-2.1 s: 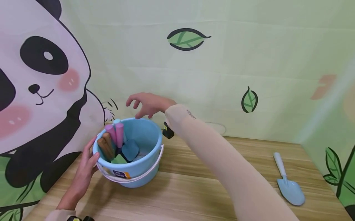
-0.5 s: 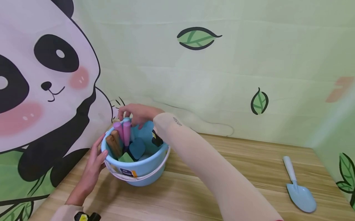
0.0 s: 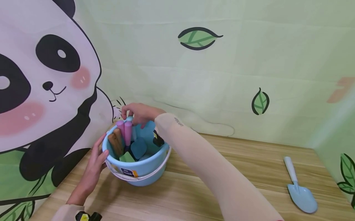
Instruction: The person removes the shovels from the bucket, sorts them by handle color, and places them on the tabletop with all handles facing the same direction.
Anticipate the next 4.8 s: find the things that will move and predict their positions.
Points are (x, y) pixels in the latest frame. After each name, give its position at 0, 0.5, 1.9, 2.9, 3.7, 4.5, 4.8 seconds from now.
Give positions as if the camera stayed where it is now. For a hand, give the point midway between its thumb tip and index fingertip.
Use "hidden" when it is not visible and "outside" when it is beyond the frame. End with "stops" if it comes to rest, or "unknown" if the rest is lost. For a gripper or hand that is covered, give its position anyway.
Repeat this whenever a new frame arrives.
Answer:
light blue toy shovel: (135, 139) (136, 137) (138, 127) (140, 122) (145, 111) (156, 102) (165, 100)
right hand: (131, 122) (134, 119) (135, 108) (136, 101) (142, 89) (154, 77) (163, 75)

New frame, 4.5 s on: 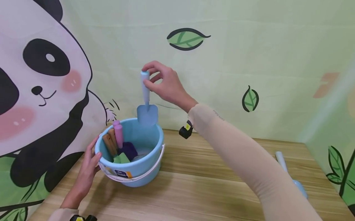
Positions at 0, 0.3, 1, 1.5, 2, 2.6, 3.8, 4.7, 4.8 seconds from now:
light blue toy shovel: (147, 103) (155, 101) (179, 101) (193, 104) (212, 109) (238, 118) (261, 138) (266, 154) (265, 155)
right hand: (144, 79) (153, 76) (176, 76) (192, 80) (210, 86) (234, 94) (255, 113) (255, 127) (255, 129)

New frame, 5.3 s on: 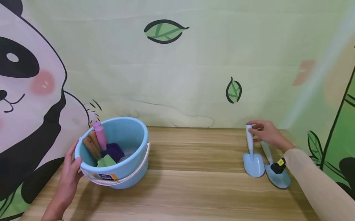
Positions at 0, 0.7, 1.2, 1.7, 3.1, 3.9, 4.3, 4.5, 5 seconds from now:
light blue toy shovel: (251, 152) (253, 158) (254, 160) (253, 162) (253, 168) stops
right hand: (239, 126) (237, 133) (238, 135) (237, 137) (237, 134) (235, 132) (232, 129) (231, 127) (225, 122)

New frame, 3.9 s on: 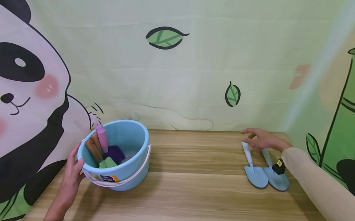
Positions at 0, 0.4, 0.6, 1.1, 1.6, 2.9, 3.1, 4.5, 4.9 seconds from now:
right hand: (234, 135) (232, 132) (230, 130) (225, 125) (216, 119) (192, 111) (188, 110) (142, 110) (128, 115)

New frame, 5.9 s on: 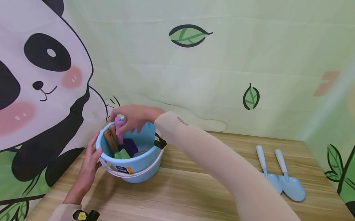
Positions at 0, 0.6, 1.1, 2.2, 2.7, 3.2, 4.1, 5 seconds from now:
green shovel with wooden handle: (116, 152) (116, 152) (116, 150) (116, 151) (117, 150) (118, 145) (119, 133) (126, 118)
right hand: (117, 128) (111, 135) (108, 135) (109, 135) (111, 135) (113, 130) (116, 116) (125, 99)

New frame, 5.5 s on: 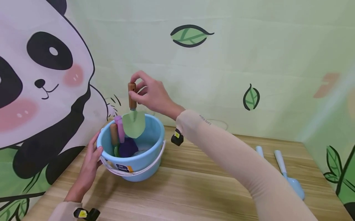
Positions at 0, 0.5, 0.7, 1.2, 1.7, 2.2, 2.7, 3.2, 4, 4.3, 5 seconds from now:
green shovel with wooden handle: (133, 110) (144, 106) (148, 104) (158, 101) (170, 98) (189, 101) (205, 104) (218, 111) (234, 126) (235, 133) (232, 151)
right hand: (133, 90) (143, 86) (146, 84) (157, 81) (171, 79) (188, 82) (204, 86) (218, 94) (232, 107) (230, 113) (225, 129)

